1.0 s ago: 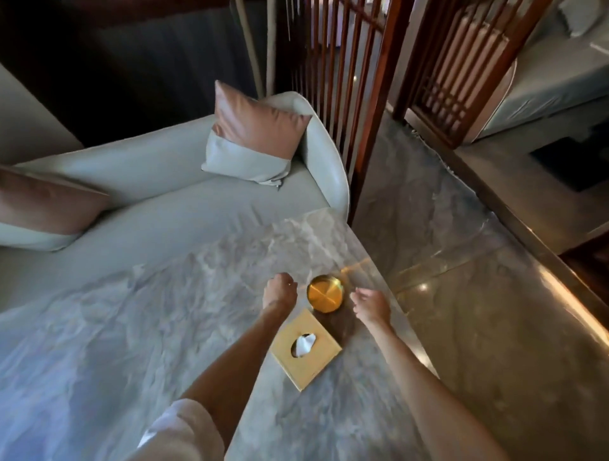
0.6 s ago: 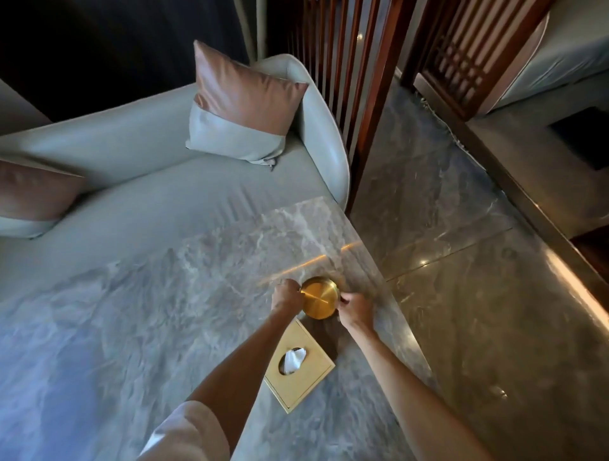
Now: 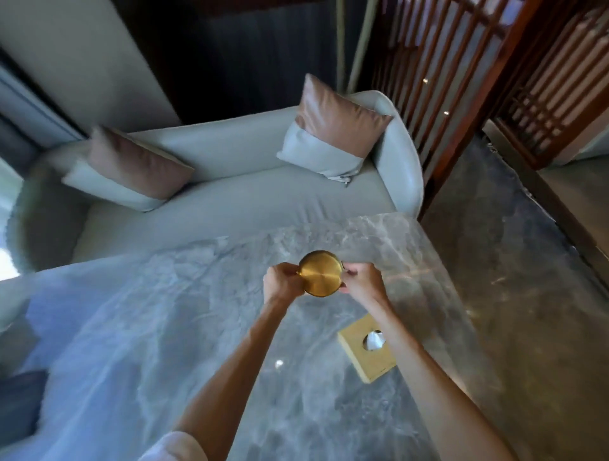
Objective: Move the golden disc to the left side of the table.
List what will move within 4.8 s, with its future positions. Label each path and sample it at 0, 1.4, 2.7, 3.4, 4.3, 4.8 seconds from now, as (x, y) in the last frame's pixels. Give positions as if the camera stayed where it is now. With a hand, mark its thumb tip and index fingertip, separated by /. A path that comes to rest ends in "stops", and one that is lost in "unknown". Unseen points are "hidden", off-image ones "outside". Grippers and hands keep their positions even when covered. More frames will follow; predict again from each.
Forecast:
round golden dish: (321, 274) outside outside outside stops
left hand: (299, 287)/(305, 275) outside outside outside outside (161, 456)/(169, 450)
right hand: (342, 277)/(335, 275) outside outside outside outside (202, 432)/(216, 413)

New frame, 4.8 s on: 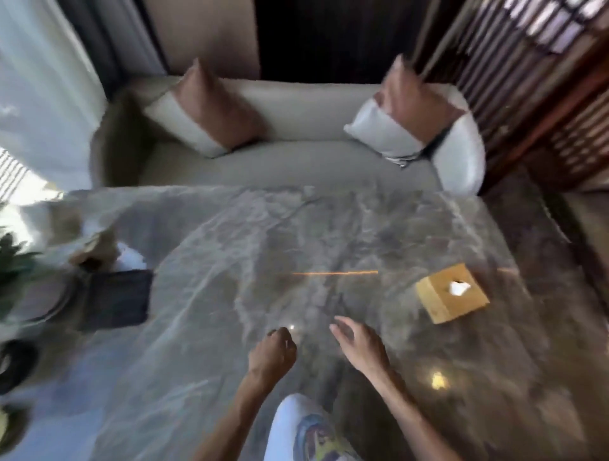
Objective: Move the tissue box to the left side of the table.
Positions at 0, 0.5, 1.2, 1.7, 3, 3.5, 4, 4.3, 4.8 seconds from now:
yellow square tissue box: (453, 293) (453, 293) (445, 289) (276, 319) (41, 373) (45, 371) (41, 372) (39, 372) (21, 374)
left hand: (289, 343)/(290, 342) (431, 302)/(417, 297) (445, 299)/(424, 279) (276, 339)/(261, 317) (43, 389)/(14, 392) (46, 385)/(14, 393) (45, 388)/(10, 395) (44, 389)/(7, 390) (21, 394)/outside
right hand: (331, 327)/(334, 318) (494, 287)/(493, 282) (463, 280)/(459, 281) (294, 312)/(288, 299) (49, 353)/(45, 345) (54, 349)/(51, 342) (48, 348)/(44, 341) (48, 347)/(46, 341) (46, 344)/(50, 321)

